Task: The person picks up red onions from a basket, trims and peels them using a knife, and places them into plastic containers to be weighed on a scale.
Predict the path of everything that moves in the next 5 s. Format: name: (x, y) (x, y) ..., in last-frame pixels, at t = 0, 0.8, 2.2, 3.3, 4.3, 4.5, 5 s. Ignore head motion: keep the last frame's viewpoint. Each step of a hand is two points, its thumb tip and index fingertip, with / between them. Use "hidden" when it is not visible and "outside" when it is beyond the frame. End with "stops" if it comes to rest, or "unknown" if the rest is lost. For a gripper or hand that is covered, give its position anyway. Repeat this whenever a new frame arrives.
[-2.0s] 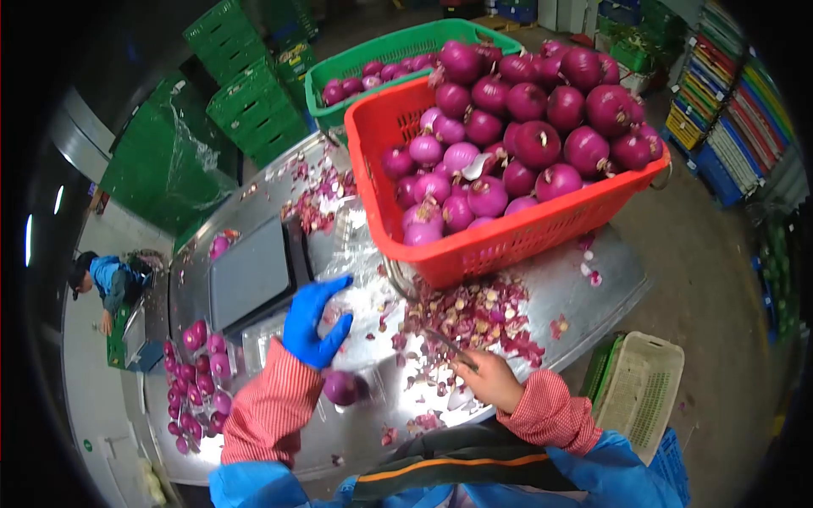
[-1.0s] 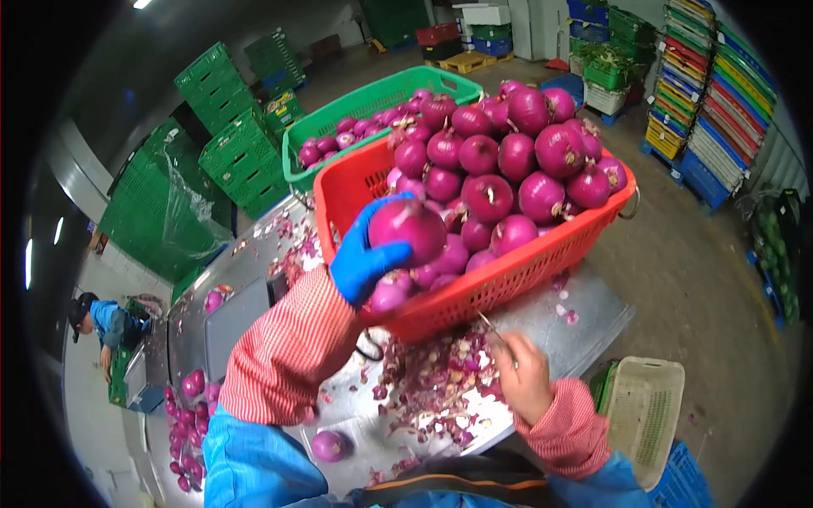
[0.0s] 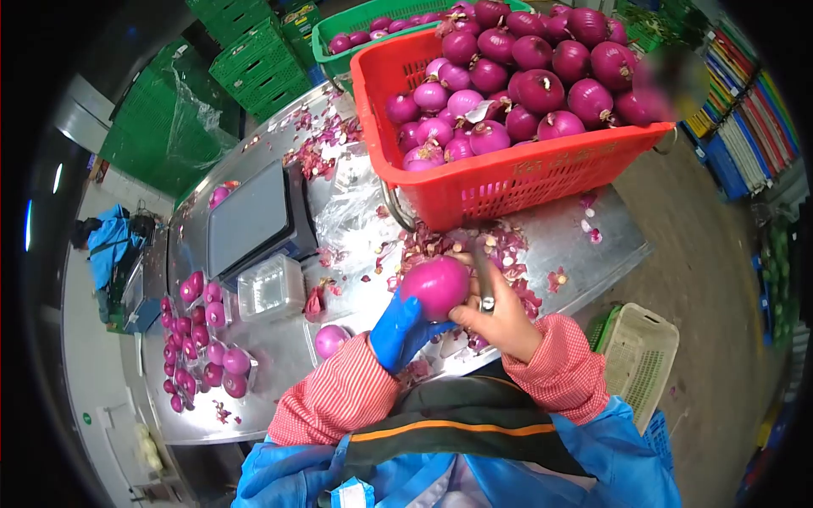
curved knife: (483, 277) (471, 287) (434, 301) (313, 358) (227, 341) (220, 324) (223, 331)
light purple onion: (332, 342) (332, 342) (332, 342) (292, 380) (224, 356) (214, 338) (210, 327)
red onion: (436, 287) (419, 310) (410, 317) (313, 358) (234, 336) (224, 320) (220, 310)
clear plastic tray: (333, 343) (333, 343) (333, 343) (301, 375) (225, 350) (216, 332) (214, 322)
clear tray of two onions: (235, 372) (235, 372) (235, 372) (235, 372) (217, 334) (208, 312) (202, 300)
clear tray of two onions: (215, 363) (215, 363) (215, 363) (215, 363) (196, 334) (188, 310) (184, 295)
left hand: (416, 299)/(443, 267) (433, 338)/(408, 268) (418, 333)/(391, 286) (305, 390)/(271, 362) (230, 351)/(204, 336) (216, 330)/(192, 312) (199, 337)/(183, 324)
right hand: (452, 304)/(460, 254) (462, 297)/(460, 273) (422, 332)/(421, 285) (315, 381)/(321, 338) (237, 349)/(223, 324) (225, 334)/(214, 309) (233, 333)/(226, 313)

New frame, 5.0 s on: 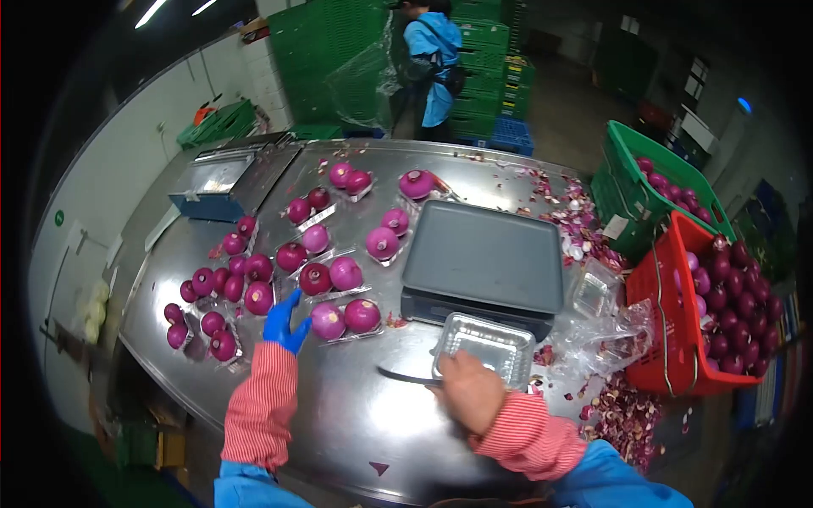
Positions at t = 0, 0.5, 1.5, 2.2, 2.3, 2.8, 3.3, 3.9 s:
curved knife: (417, 378) (484, 393) (557, 470) (619, 458) (624, 457) (634, 453) (672, 447) (703, 430)
red onion: hidden hidden hidden hidden hidden hidden (754, 339) (713, 429)
clear plastic tray: (485, 349) (489, 350) hidden (549, 477) stops
left hand: (308, 323)/(295, 291) (387, 395)/(384, 362) (407, 359)/(405, 338) (736, 295)/(742, 268) (740, 293)/(746, 267) (737, 349)/(752, 335) (748, 355)/(750, 322) (721, 434)/(708, 407)
right hand: (436, 392)/(446, 363) (509, 393)/(512, 384) (581, 445)/(584, 442) (625, 462)/(633, 452) (630, 460)/(636, 450) (639, 456)/(644, 446) (675, 451)/(676, 448) (707, 433)/(716, 419)

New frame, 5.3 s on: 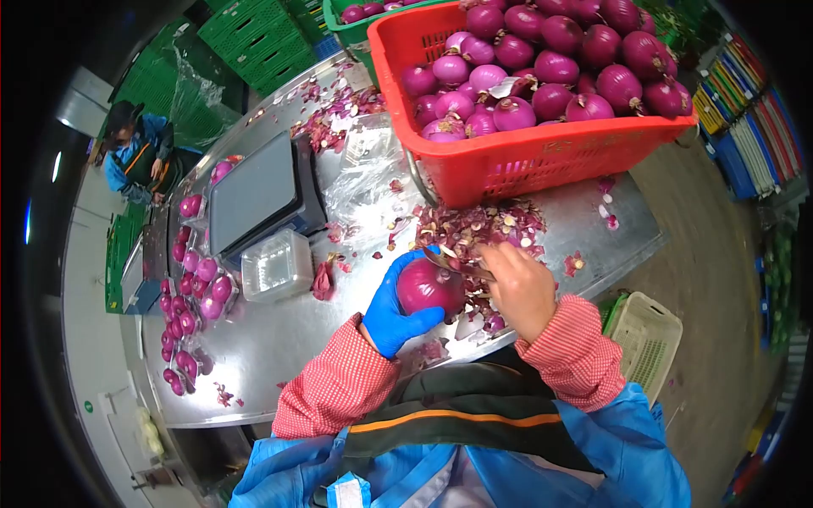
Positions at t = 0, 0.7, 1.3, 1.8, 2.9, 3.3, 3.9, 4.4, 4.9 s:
curved knife: (455, 267) (444, 281) (495, 274) (512, 269) (489, 255) (491, 257) (517, 249) (494, 249) (450, 287)
red onion: (429, 288) (351, 355) (333, 351) stops
red onion: (589, 109) (589, 109) (589, 109) hidden (461, 246) (441, 267) (453, 277) (456, 268) (439, 296)
left hand: (443, 316)/(430, 252) (357, 375)/(349, 331) (548, 114)/(580, 79) (594, 117)/(616, 116) (454, 249)/(462, 218) (431, 267)/(436, 237) (444, 297)/(446, 244) (468, 304)/(441, 228) (452, 327)/(437, 266)
right hand: (488, 273)/(482, 250) (439, 302)/(438, 303) (496, 287)/(498, 283) (519, 276)/(521, 275) (494, 255)/(501, 227) (498, 265)/(501, 246) (525, 258)/(526, 236) (491, 259)/(470, 283) (481, 276)/(474, 260)

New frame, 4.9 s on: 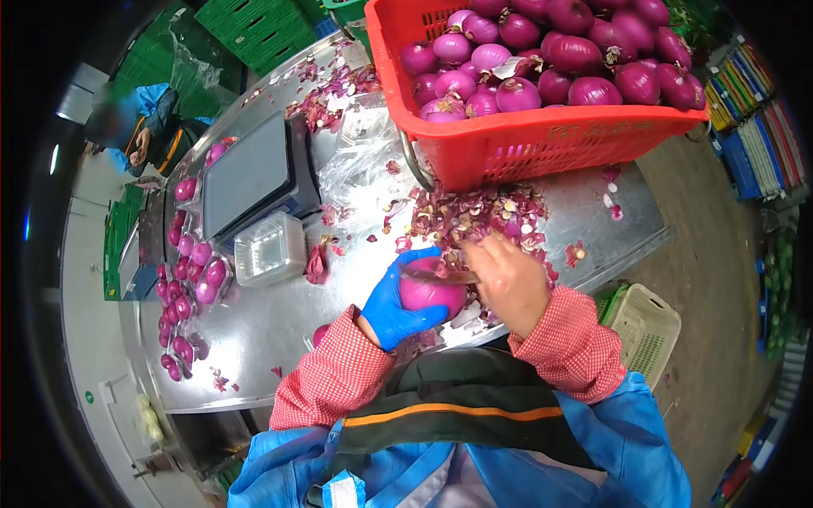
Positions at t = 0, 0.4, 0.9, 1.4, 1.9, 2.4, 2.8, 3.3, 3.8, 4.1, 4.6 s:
curved knife: (445, 277) (439, 261) (428, 280) (360, 323) (255, 292) (254, 280) (254, 301) (392, 321) (464, 295) (562, 239) (459, 237)
red onion: (432, 287) (418, 290) (359, 334) (355, 341) (228, 324) (210, 340) stops
red onion: hidden hidden hidden hidden hidden hidden hidden hidden (582, 57) (556, 50) (442, 230)
clear plastic tray: (318, 339) (318, 339) (318, 339) (348, 355) (241, 329) (216, 338) stops
clear plastic tray: hidden hidden hidden hidden (287, 242) (283, 240) (272, 242) (363, 316) stops
left hand: (445, 320)/(432, 254) (437, 321)/(416, 257) (368, 357)/(355, 307) (356, 374)/(343, 324) (240, 344)/(208, 326) (221, 308)/(187, 293) (213, 280)/(193, 264) (401, 111)/(423, 53) (576, 78)/(602, 45) (567, 44)/(554, 28) (450, 253)/(440, 189)
right hand: (478, 266)/(471, 249) (428, 294)/(431, 274) (424, 311)/(421, 301) (364, 340)/(372, 337) (273, 289)/(271, 280) (275, 271)/(270, 266) (280, 274)/(277, 273) (417, 321)/(418, 297) (496, 300)/(496, 281) (554, 237)/(544, 238) (509, 237)/(502, 208)

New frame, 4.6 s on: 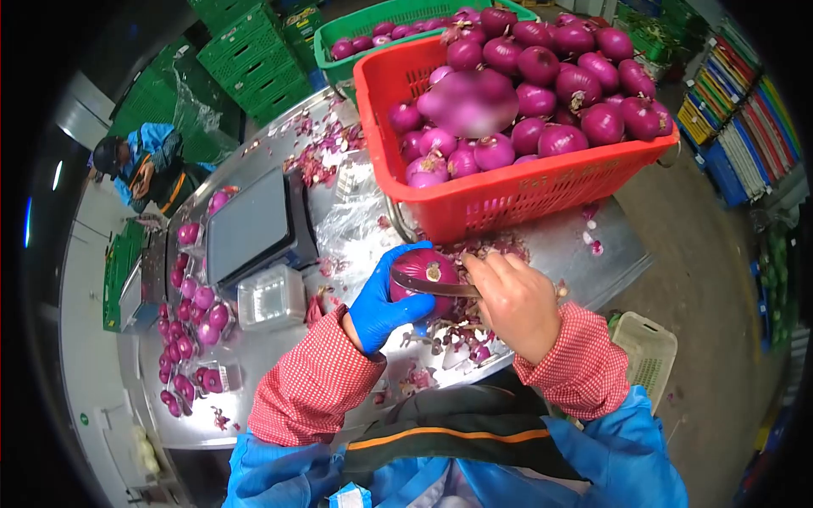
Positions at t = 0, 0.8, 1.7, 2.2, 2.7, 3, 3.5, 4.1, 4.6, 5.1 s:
curved knife: (438, 287) (428, 292) (477, 264) (432, 320) (452, 315) (448, 304) (431, 317) (439, 336) (498, 311) (488, 300)
red onion: (423, 282) (405, 285) (433, 289) (415, 313) (421, 324) (424, 321) (360, 352) (347, 369) stops
left hand: (430, 302)/(421, 246) (431, 306)/(392, 253) (436, 317)/(404, 253) (432, 335)/(406, 279) (433, 347)/(419, 289) (440, 347)/(421, 290) (378, 371)/(352, 324) (409, 238)/(414, 193) (534, 65)/(542, 50) (499, 106)/(477, 71)
right hand: (482, 284)/(474, 260) (462, 299)/(456, 272) (458, 291)/(442, 273) (465, 319)/(458, 296) (485, 311)/(476, 287) (448, 321)/(450, 297) (420, 350)/(417, 351) (437, 344)/(451, 342) (497, 320)/(500, 316) (492, 318)/(496, 312)

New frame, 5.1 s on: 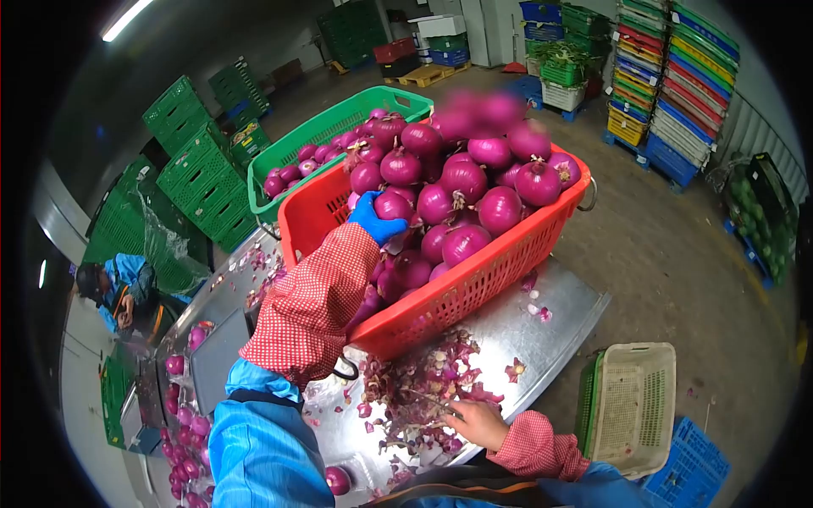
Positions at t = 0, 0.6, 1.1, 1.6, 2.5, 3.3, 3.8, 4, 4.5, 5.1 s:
curved knife: (437, 403) (399, 384) (406, 420) (379, 433) (365, 447) (370, 440) (364, 456) (371, 464) (353, 462) (320, 447)
red onion: (335, 480) (335, 480) (335, 480) (335, 480) (335, 480) (327, 479) (322, 479) (317, 479) (330, 497) (222, 370)
red onion: (394, 207) (379, 386) (365, 419) (361, 443) (341, 462) (327, 480) (358, 479) (343, 487) (355, 484) (217, 349)
clear plastic tray: (340, 478) (340, 478) (340, 478) (340, 478) (340, 478) (340, 478) (340, 478) (340, 478) (351, 497) (225, 367)
left hand: (403, 225)/(379, 193) (376, 412)/(378, 351) (358, 432)/(358, 391) (380, 459)/(349, 419) (359, 474)/(329, 441) (340, 491)/(310, 462) (361, 485)/(348, 461) (315, 471)/(305, 454) (318, 481)/(323, 478) (203, 377)/(207, 375)
right hand: (443, 419)/(449, 411) (438, 387)/(421, 363) (397, 433)/(391, 400) (393, 444)/(386, 427) (382, 442)/(364, 430) (375, 460)/(380, 452) (371, 467)/(374, 458) (377, 476)/(383, 468) (362, 481)/(363, 474) (323, 469)/(322, 468)

